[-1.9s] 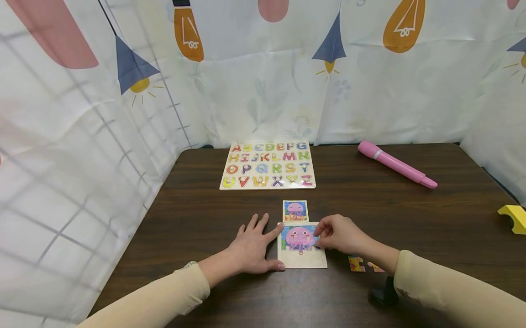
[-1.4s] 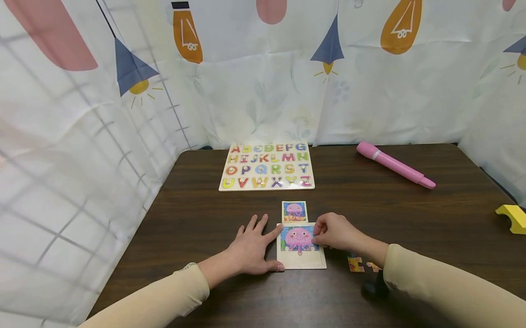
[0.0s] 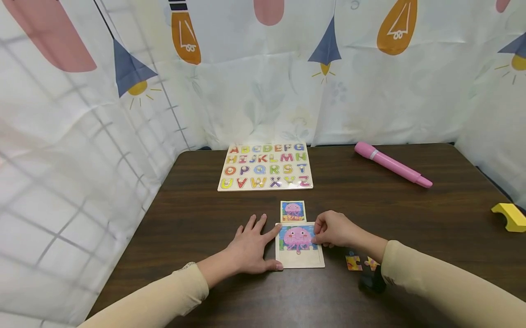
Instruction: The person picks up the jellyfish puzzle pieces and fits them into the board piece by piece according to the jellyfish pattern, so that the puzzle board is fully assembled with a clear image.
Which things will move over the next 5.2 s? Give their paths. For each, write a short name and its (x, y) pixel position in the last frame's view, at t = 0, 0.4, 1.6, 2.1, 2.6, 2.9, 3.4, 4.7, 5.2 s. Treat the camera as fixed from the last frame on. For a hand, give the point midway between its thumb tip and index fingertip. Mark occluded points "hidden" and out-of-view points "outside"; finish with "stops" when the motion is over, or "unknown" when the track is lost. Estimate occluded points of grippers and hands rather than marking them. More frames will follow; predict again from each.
yellow and orange corner jigsaw piece: (353, 263) (353, 263) (352, 261) (346, 253) (320, 244) (302, 248) (286, 254) stops
right hand: (308, 242) (318, 238) (344, 265) (339, 257) (315, 245) (296, 249) (282, 255) (282, 258) (285, 261)

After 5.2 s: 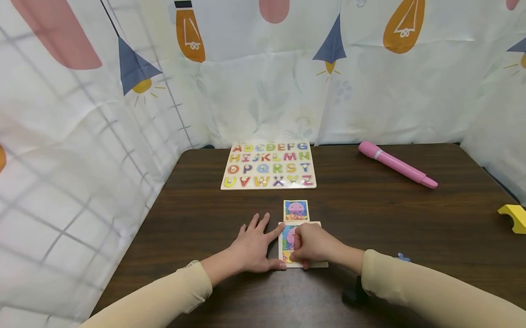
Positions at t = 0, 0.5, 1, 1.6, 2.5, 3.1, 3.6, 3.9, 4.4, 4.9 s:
pink and orange edge jigsaw piece: (380, 267) (380, 267) (380, 267) (380, 263) (365, 251) (314, 252) (303, 255) stops
right hand: (288, 260) (294, 260) (326, 253) (375, 263) (362, 256) (308, 250) (297, 256) stops

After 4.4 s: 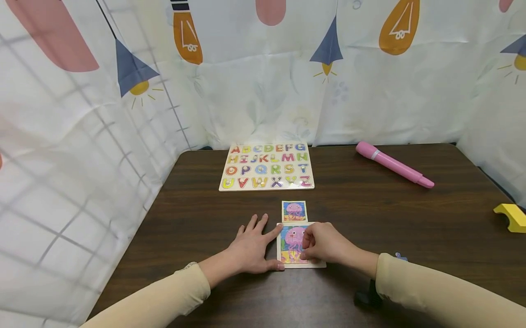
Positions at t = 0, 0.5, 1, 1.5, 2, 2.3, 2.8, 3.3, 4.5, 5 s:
blue, pink and yellow corner jigsaw piece: (400, 257) (400, 257) (400, 257) (400, 257) (400, 257) (401, 262) (401, 262) (391, 253) (327, 245) (314, 256)
right hand: (297, 258) (298, 256) (300, 255) (347, 241) (395, 249) (398, 261) (394, 264) (383, 250) (322, 251) (309, 256)

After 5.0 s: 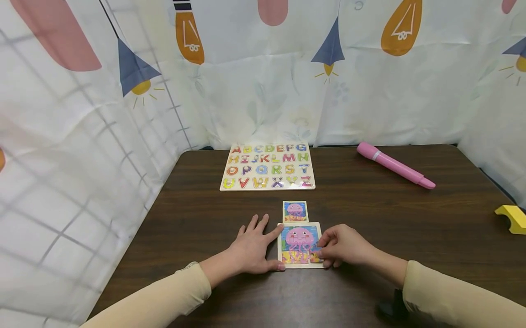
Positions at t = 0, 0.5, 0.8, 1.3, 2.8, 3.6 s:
right hand: (310, 257) (310, 257) (311, 255) (311, 253) (290, 257) unknown

